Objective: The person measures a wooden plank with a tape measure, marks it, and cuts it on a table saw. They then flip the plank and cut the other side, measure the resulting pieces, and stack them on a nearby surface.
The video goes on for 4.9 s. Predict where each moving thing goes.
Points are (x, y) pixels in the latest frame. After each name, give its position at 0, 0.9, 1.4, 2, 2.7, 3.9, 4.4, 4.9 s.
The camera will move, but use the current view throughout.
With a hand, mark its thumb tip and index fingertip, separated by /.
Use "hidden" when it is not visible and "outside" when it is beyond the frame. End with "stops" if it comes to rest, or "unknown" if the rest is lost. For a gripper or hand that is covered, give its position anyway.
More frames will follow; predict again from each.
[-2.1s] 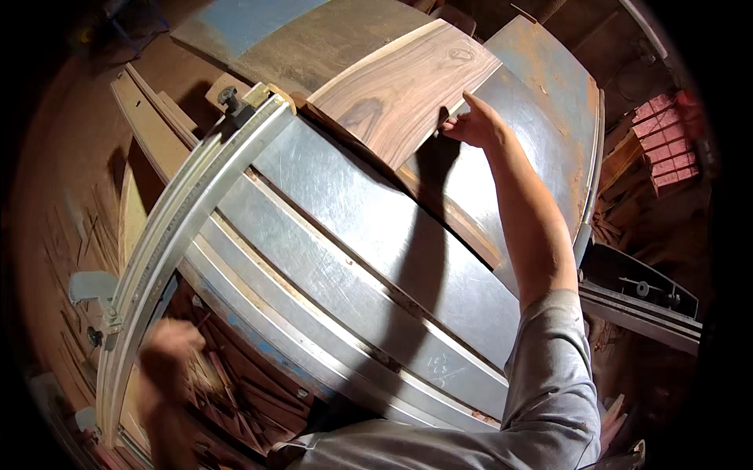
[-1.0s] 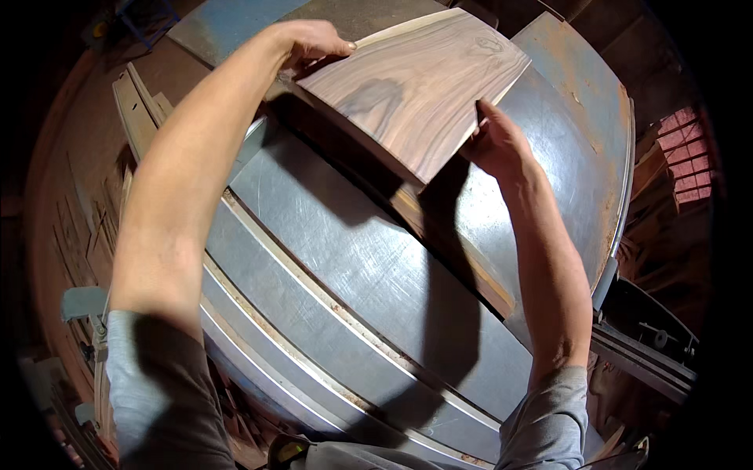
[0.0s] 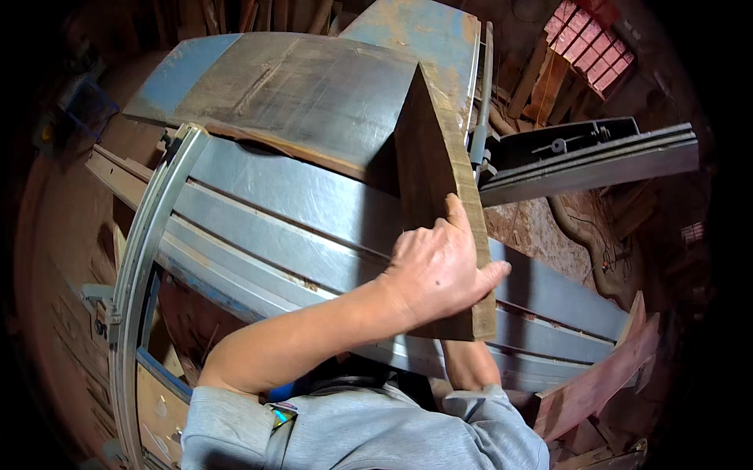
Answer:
brown wooden plank with pale edge: (440, 188) (315, 330) (340, 316) (344, 282) (344, 274) (293, 211) (272, 195) (274, 193)
metal sliding saw table with fence: (353, 253) (353, 253) (353, 253) (408, 272) (399, 280) (371, 300) (349, 293) (347, 294)
left hand: (499, 265)/(444, 201) (298, 373)/(309, 365) (311, 344)/(324, 333) (273, 369)/(275, 375) (274, 370)/(275, 374) (283, 379)/(283, 391) (283, 383)/(279, 392) (272, 251)/(245, 222)
right hand: (438, 236)/(414, 234) (361, 318)/(374, 317) (421, 356)/(389, 344) (427, 311)/(419, 302) (436, 295)/(426, 286) (384, 224)/(375, 225) (355, 203)/(347, 205) (354, 196)/(371, 208)

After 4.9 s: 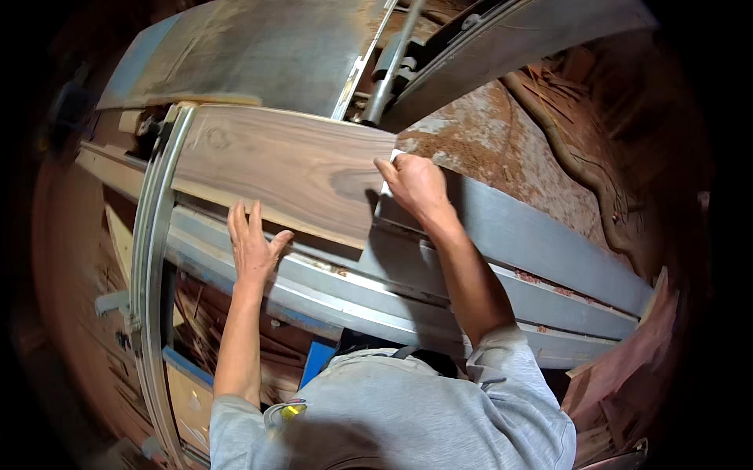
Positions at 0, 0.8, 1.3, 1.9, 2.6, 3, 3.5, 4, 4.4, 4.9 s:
brown wooden plank with pale edge: (285, 167) (284, 171) (285, 170) (286, 171) (293, 164) (298, 160) (286, 165) (285, 161) stops
left hand: (289, 232)/(255, 203) (296, 234)/(247, 210) (296, 231)/(247, 210) (292, 233)/(245, 213) (288, 236)/(241, 209) unknown
right hand: (379, 163)/(398, 175) (392, 139)/(391, 148) (390, 137)/(391, 143) (388, 135)/(388, 142) (325, 225)/(332, 218) (323, 228)/(330, 220) (322, 227)/(331, 220) (321, 229)/(325, 213) (318, 223)/(324, 212) (320, 219)/(323, 211)

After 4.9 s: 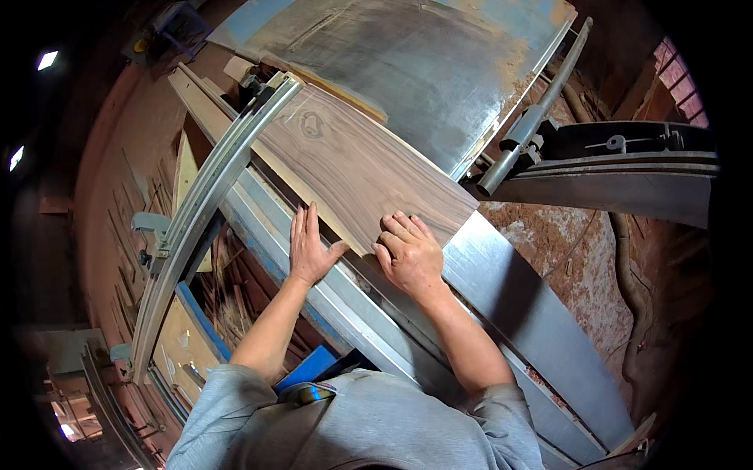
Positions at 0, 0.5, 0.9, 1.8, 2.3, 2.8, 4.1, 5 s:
right hand: (380, 246)/(386, 239) (386, 246)/(390, 240) (443, 173)/(456, 188) (445, 175)/(457, 192) (446, 175)/(458, 192) (435, 194)/(446, 192) (382, 250)/(391, 238) (382, 241)/(389, 232)

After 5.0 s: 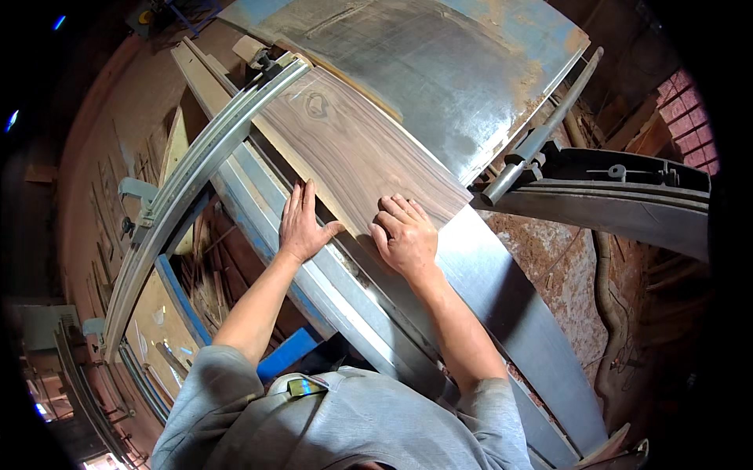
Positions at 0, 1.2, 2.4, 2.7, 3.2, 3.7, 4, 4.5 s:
metal sliding saw table with fence: (412, 288) (418, 299) (419, 302) (422, 305) (415, 301) stops
left hand: (345, 227)/(308, 181) (345, 222)/(305, 178) (335, 220)/(300, 180) (297, 308)/(269, 278) (308, 347)/(281, 324) (307, 344)/(281, 323) stops

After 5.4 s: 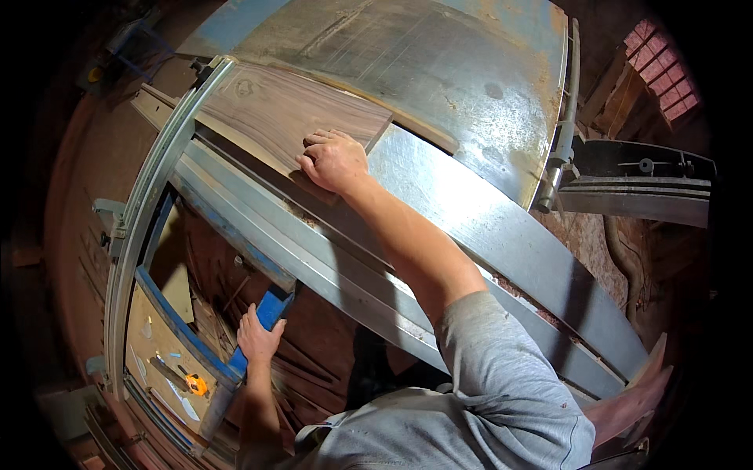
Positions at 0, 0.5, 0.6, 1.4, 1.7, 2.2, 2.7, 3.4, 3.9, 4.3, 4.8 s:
brown wooden plank with pale edge: (288, 117) (289, 119) (288, 119) (291, 117) (287, 125) (289, 122) (282, 192) (311, 290) (224, 309) (187, 314) (254, 315)
metal sliding saw table with fence: (371, 247) (367, 243) (368, 243) (379, 227) (387, 239) (395, 232) (412, 244) stops
left hand: (281, 322)/(252, 305) (281, 320)/(251, 304) (281, 320)/(251, 304) (284, 317)/(253, 300) (286, 319)/(255, 303) (289, 317)/(257, 301) (274, 315)/(248, 300) (297, 360)/(316, 338) (244, 376)/(266, 346) (231, 380)/(248, 346) (278, 377)/(295, 347)
right hand: (302, 158)/(311, 159) (302, 157)/(311, 157) (302, 156)/(311, 156) (309, 152)/(318, 151) (369, 155)/(360, 170) (347, 148)/(345, 166) (310, 250)/(307, 255) (345, 401)/(352, 372) (288, 422)/(298, 385) (255, 432)/(264, 400) (306, 428)/(318, 387)

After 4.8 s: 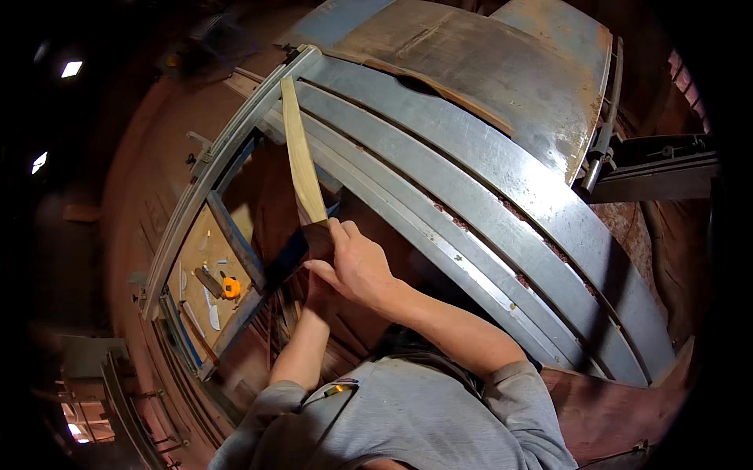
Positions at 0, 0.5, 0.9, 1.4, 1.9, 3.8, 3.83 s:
brown wooden plank with pale edge: (306, 176) (371, 194) (404, 220) (424, 213) stops
yellow tape measure: (232, 288) (232, 288) (232, 288) (232, 288) (232, 288) (357, 362) (368, 360)
left hand: (307, 249)/(328, 233) (341, 254)/(358, 252) (387, 276)/(389, 280) (430, 279)/(440, 285) (305, 289)/(296, 275) (363, 358)/(373, 350) (369, 360)/(376, 349)
right hand: (313, 265)/(335, 228) (397, 269)/(396, 279) (454, 278)/(448, 290) (467, 306)/(458, 310) (436, 330)/(437, 342) (448, 350)/(446, 351) (433, 351)/(429, 351)

